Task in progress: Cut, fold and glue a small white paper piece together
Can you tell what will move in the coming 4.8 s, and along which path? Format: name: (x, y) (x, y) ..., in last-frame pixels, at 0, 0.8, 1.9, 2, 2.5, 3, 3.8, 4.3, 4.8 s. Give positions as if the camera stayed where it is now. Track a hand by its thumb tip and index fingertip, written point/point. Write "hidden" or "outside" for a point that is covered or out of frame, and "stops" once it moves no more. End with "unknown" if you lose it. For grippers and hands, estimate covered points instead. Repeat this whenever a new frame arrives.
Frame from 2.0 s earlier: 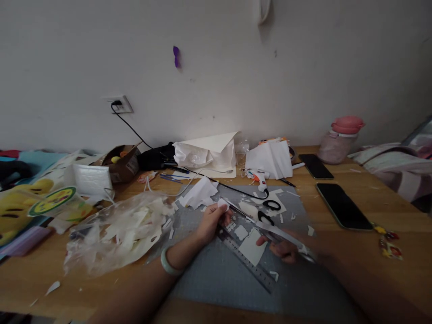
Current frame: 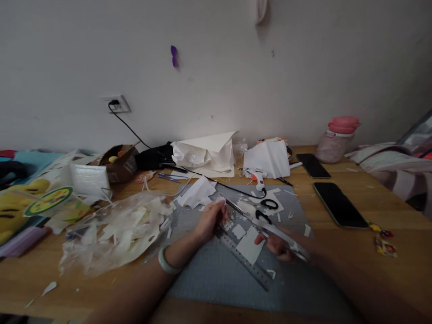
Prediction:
right hand: (264, 233)/(258, 244) (266, 243)/(258, 244) (263, 237)/(259, 246) (265, 240)/(260, 247) (265, 240)/(258, 246) (265, 240)/(260, 247) (266, 250)/(262, 248) (267, 241)/(262, 245) (267, 243)/(261, 246)

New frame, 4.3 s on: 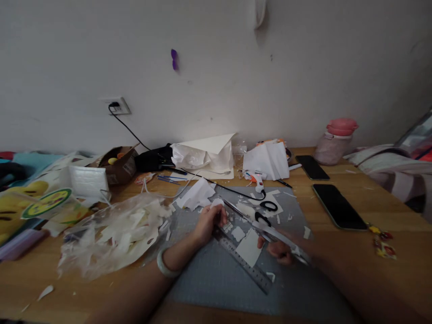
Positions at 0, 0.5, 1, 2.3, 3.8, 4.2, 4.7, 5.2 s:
left hand: (223, 205)/(225, 218) (224, 205)/(228, 217) (221, 203)/(228, 218) (225, 206)/(228, 219) (222, 203)/(223, 218) (223, 204)/(217, 218) (225, 204)/(224, 218) (224, 205)/(225, 220)
right hand: (266, 243)/(262, 247) (266, 245)/(261, 248) (266, 244)/(262, 249) (266, 245)/(261, 250) (263, 236)/(261, 249) (270, 235)/(263, 249) (268, 244)/(263, 250) (267, 242)/(263, 250)

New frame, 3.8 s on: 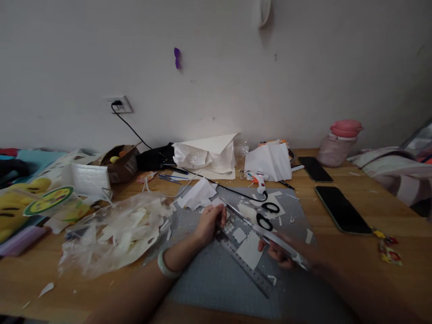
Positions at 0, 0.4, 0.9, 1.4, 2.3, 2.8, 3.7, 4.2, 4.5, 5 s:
right hand: (265, 239)/(263, 253) (273, 238)/(265, 252) (270, 247)/(265, 253) (269, 246)/(265, 254) (272, 246)/(265, 253) (272, 242)/(266, 254) (272, 246)/(267, 255) (271, 242)/(265, 256) (275, 243)/(267, 256) (277, 242)/(266, 255)

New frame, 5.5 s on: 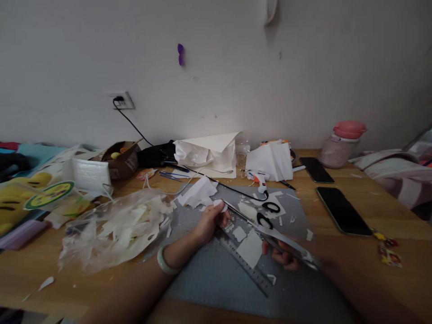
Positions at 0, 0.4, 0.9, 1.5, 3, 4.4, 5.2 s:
right hand: (279, 244)/(266, 254) (280, 243)/(268, 254) (275, 253)/(267, 254) (275, 259)/(267, 253) (275, 243)/(266, 254) (277, 243)/(266, 254) (277, 240)/(267, 252)

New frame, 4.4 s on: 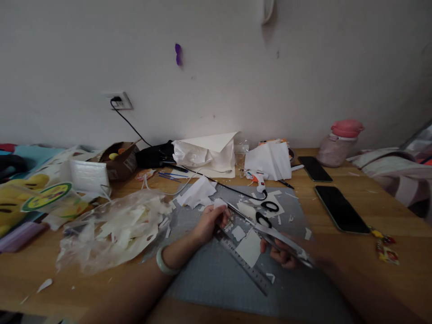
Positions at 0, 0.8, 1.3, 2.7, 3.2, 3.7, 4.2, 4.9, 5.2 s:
right hand: (275, 242)/(265, 253) (275, 239)/(265, 251) (274, 238)/(266, 252) (273, 241)/(265, 252) (271, 250)/(264, 252) (268, 241)/(265, 254) stops

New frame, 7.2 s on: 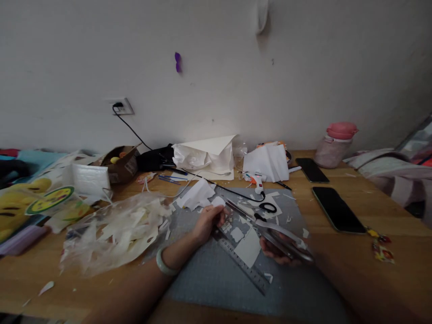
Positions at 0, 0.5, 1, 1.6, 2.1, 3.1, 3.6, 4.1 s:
small white paper piece: (218, 202) (221, 202) (220, 202) (223, 205) (222, 204) (225, 207) (225, 206) (233, 215)
left hand: (224, 206)/(229, 216) (226, 205)/(222, 208) (226, 204)/(221, 207) (229, 209)/(222, 206) (228, 208)/(222, 203) (224, 205)/(224, 212) (225, 204)/(223, 215) (231, 213)/(235, 215)

